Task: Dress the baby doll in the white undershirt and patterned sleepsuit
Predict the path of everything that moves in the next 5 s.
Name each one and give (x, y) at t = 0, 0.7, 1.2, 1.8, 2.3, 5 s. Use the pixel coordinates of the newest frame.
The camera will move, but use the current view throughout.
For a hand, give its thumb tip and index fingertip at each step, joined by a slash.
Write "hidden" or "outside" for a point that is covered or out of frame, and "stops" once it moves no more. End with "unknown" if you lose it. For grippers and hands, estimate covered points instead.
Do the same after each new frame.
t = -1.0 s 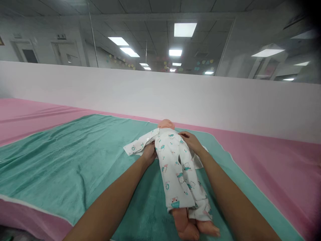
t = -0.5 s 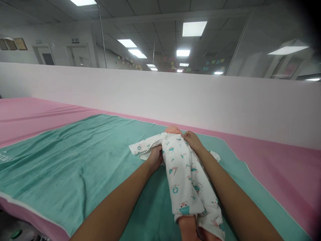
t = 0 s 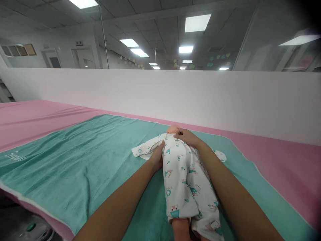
baby doll: (177, 153) (183, 159) (183, 159) (183, 159) (183, 159) hidden
white patterned baby pants: (187, 183) (198, 202) (203, 208) (220, 224) (225, 237) hidden
white patterned baby shirt: (157, 143) (157, 143) (157, 143) (157, 143) (157, 143) (157, 155)
left hand: (167, 141)/(172, 143) (168, 155)/(168, 156) (173, 229)/(180, 206) (187, 230)/(193, 207) outside (168, 174)/(173, 170)
right hand: (175, 136)/(179, 137) (191, 192)/(190, 193) (189, 220)/(195, 225) outside outside unknown

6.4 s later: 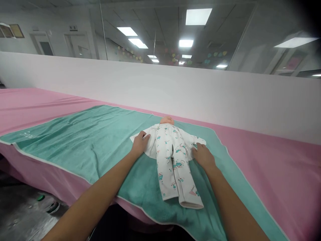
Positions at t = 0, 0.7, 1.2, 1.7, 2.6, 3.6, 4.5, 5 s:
white patterned baby shirt: (169, 134) (175, 133) (168, 134) (170, 136) (169, 139) stops
left hand: (148, 135)/(147, 138) (155, 130)/(156, 131) (162, 134)/(160, 129) (167, 122)/(165, 121) (169, 123)/(169, 126) stops
right hand: (195, 149)/(195, 147) (206, 137)/(204, 135) (171, 152)/(166, 148) (171, 125)/(174, 126) (173, 124)/(173, 126) (172, 124)/(172, 126) (172, 125)/(172, 126) (169, 125)/(168, 126)

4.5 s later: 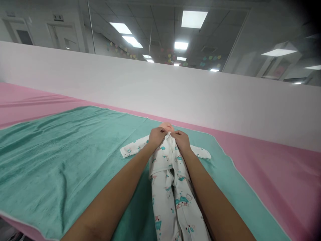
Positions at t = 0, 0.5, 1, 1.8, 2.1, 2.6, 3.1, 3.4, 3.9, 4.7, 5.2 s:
left hand: (166, 132)/(167, 135) (167, 132)/(167, 133) (165, 134)/(167, 132) (164, 144)/(167, 141) (164, 142)/(165, 143) (169, 142)/(171, 142) (169, 143)/(172, 144) (170, 143)/(172, 144) (170, 142)/(171, 146) (168, 143)/(167, 142) (164, 146)/(168, 145)
right hand: (172, 135)/(172, 136) (168, 134)/(167, 136) (171, 135)/(171, 133) (172, 146)/(170, 145) (173, 144)/(171, 144) (174, 144)/(173, 143) (173, 145)/(172, 144) (174, 145)/(172, 144) (171, 146)/(170, 145) (169, 148)/(171, 146) (170, 160)/(173, 157)

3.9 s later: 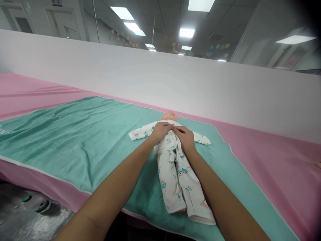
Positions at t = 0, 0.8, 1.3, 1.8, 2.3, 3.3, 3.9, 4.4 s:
left hand: (174, 125)/(174, 130) (172, 127)/(171, 126) (168, 130)/(172, 129) (172, 134)/(172, 135) (173, 134)/(175, 135) (177, 135)/(174, 134) (171, 136)/(174, 133) (174, 137)/(176, 131)
right hand: (175, 129)/(173, 129) (173, 131)/(174, 130) (174, 141)/(176, 139) (179, 136)/(178, 138) (178, 135)/(177, 137) (175, 139)/(178, 135) (174, 139)/(177, 136) (142, 168)/(139, 163)

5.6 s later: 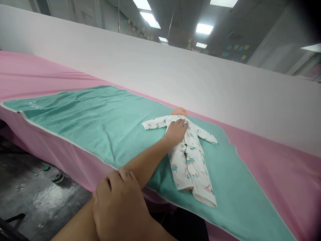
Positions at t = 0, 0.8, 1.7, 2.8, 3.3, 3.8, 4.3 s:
white patterned baby pants: (190, 169) (188, 164) (186, 165) (181, 170) stops
left hand: (182, 129)/(188, 124) (187, 189)/(195, 179) (181, 188)/(187, 187) (153, 125)/(151, 121) (142, 120)/(143, 119) (150, 123)/(150, 120) (148, 122)/(149, 119)
right hand: (96, 196)/(101, 194) (202, 191)/(201, 174) (203, 196)/(200, 189) (213, 138)/(217, 139) (216, 141)/(216, 139) (208, 138)/(209, 134) (210, 139)/(210, 136)

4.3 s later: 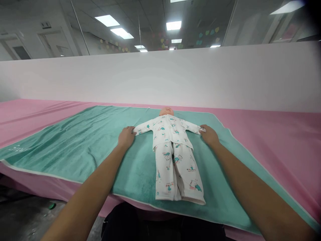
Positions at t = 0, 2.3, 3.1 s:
white patterned baby pants: (176, 170) (167, 159) (168, 157)
left hand: (134, 132)/(135, 128) (156, 131)/(156, 124) (155, 175)/(164, 173)
right hand: (201, 130)/(200, 127) (172, 134)/(176, 130) (184, 133)/(184, 139)

